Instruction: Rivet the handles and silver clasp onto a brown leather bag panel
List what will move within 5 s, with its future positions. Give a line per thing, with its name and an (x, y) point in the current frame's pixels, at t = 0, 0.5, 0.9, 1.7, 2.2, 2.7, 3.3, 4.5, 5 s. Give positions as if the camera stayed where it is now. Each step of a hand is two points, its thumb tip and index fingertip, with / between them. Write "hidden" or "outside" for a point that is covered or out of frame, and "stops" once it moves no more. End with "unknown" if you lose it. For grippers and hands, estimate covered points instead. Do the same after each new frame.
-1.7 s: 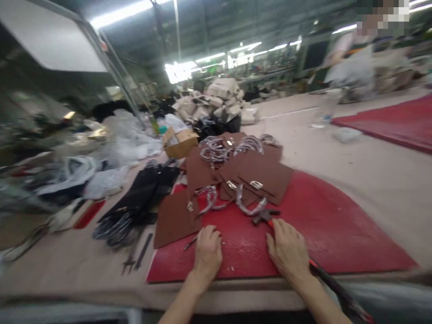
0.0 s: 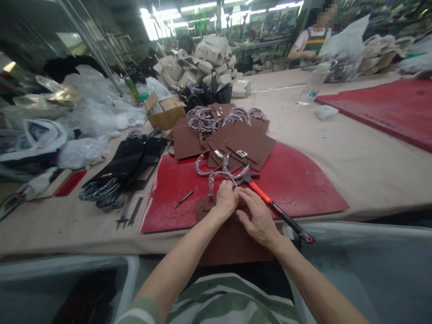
metal pronged punch with white tape: (124, 212) (124, 212) (124, 212) (124, 212) (124, 212) (124, 212) (124, 212) (127, 202) (181, 206)
left hand: (236, 187)/(235, 189) (211, 225)/(209, 207) (215, 230)/(208, 206) (211, 230)/(205, 203) (209, 226)/(206, 204) (209, 226)/(206, 205) (215, 229)/(207, 203) (138, 200)/(135, 202) (191, 209)/(191, 206)
right hand: (241, 210)/(240, 192) (231, 227)/(231, 206) (219, 227)/(220, 203) (220, 228)/(220, 203) (212, 222)/(214, 201) (212, 225)/(208, 205) (218, 217)/(210, 204) (214, 231)/(209, 206) (212, 231)/(208, 204)

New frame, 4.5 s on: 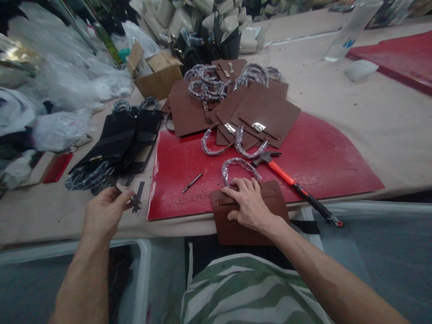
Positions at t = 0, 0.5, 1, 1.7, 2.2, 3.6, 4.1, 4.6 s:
brown leather bag panel with handle and clasp: (247, 216) (249, 215) (250, 217) (249, 212) (252, 221) hidden hidden (252, 231)
metal pronged punch with white tape: (127, 192) (193, 193) (191, 198) (196, 204) (197, 204) hidden hidden (201, 201)
left hand: (140, 188)/(136, 190) (205, 196)/(203, 192) (206, 200)/(204, 197) (211, 205)/(209, 201) (211, 205)/(210, 203) unknown

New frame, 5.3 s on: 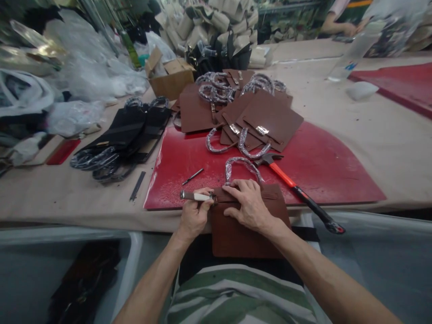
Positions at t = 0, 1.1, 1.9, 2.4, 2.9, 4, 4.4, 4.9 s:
claw hammer with orange and black handle: (295, 188) (295, 188) (295, 188) (295, 188) (295, 188) (295, 188) (293, 186) (331, 166)
metal pronged punch with white tape: (198, 196) (197, 198) (204, 205) (203, 211) (205, 207) (212, 199) (216, 197) (219, 193)
left hand: (210, 199)/(210, 195) (212, 199)/(210, 194) (219, 205)/(218, 198) (218, 205)/(216, 199) (219, 203)/(220, 197) (222, 199)/(223, 194) stops
right hand: (225, 211)/(224, 187) (222, 209)/(223, 190) (222, 209)/(223, 190) (224, 209)/(224, 189) (228, 206)/(224, 189) (235, 196)/(234, 178) (291, 186)/(295, 185) (318, 174)/(317, 192)

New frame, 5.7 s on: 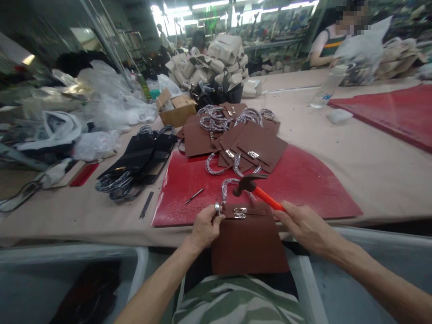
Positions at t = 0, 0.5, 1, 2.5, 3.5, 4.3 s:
brown leather bag panel with handle and clasp: (248, 240) (246, 242) hidden (230, 233) (230, 239) (225, 231)
claw hammer with orange and black handle: (280, 209) (290, 208) stops
metal pronged punch with white tape: (218, 209) (213, 211) (214, 214) (222, 202) (237, 214) (238, 226)
left hand: (220, 215)/(223, 212) (220, 216)/(222, 211) (219, 212)/(220, 207) (234, 207)/(234, 205) (249, 215)/(247, 211) (249, 219)/(248, 215)
right hand: (275, 212)/(281, 221) (257, 222)/(256, 203) unknown

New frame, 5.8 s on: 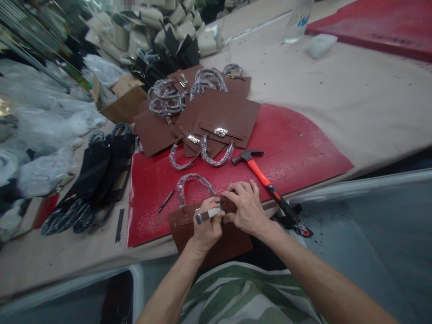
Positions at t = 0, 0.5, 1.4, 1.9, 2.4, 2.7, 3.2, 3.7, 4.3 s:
brown leather bag panel with handle and clasp: (212, 236) (213, 239) (213, 239) (213, 239) (219, 232) (222, 229) stops
claw hammer with orange and black handle: (269, 186) (269, 186) (279, 220) (289, 205) (264, 180) stops
metal pronged punch with white tape: (209, 214) (213, 211) (218, 205) (216, 202) (222, 195) (193, 199) (117, 211) (111, 223) (111, 223)
left hand: (221, 210)/(221, 207) (222, 209)/(222, 207) (224, 207)/(225, 205) (225, 206)/(225, 206) (232, 198)/(227, 193) (207, 200)/(210, 196) (132, 210)/(135, 217) (148, 211)/(150, 213) (185, 216)/(184, 220)
right hand: (224, 215)/(223, 198) (250, 196)/(252, 183) (288, 235)/(305, 242) (283, 217)/(296, 222) unknown

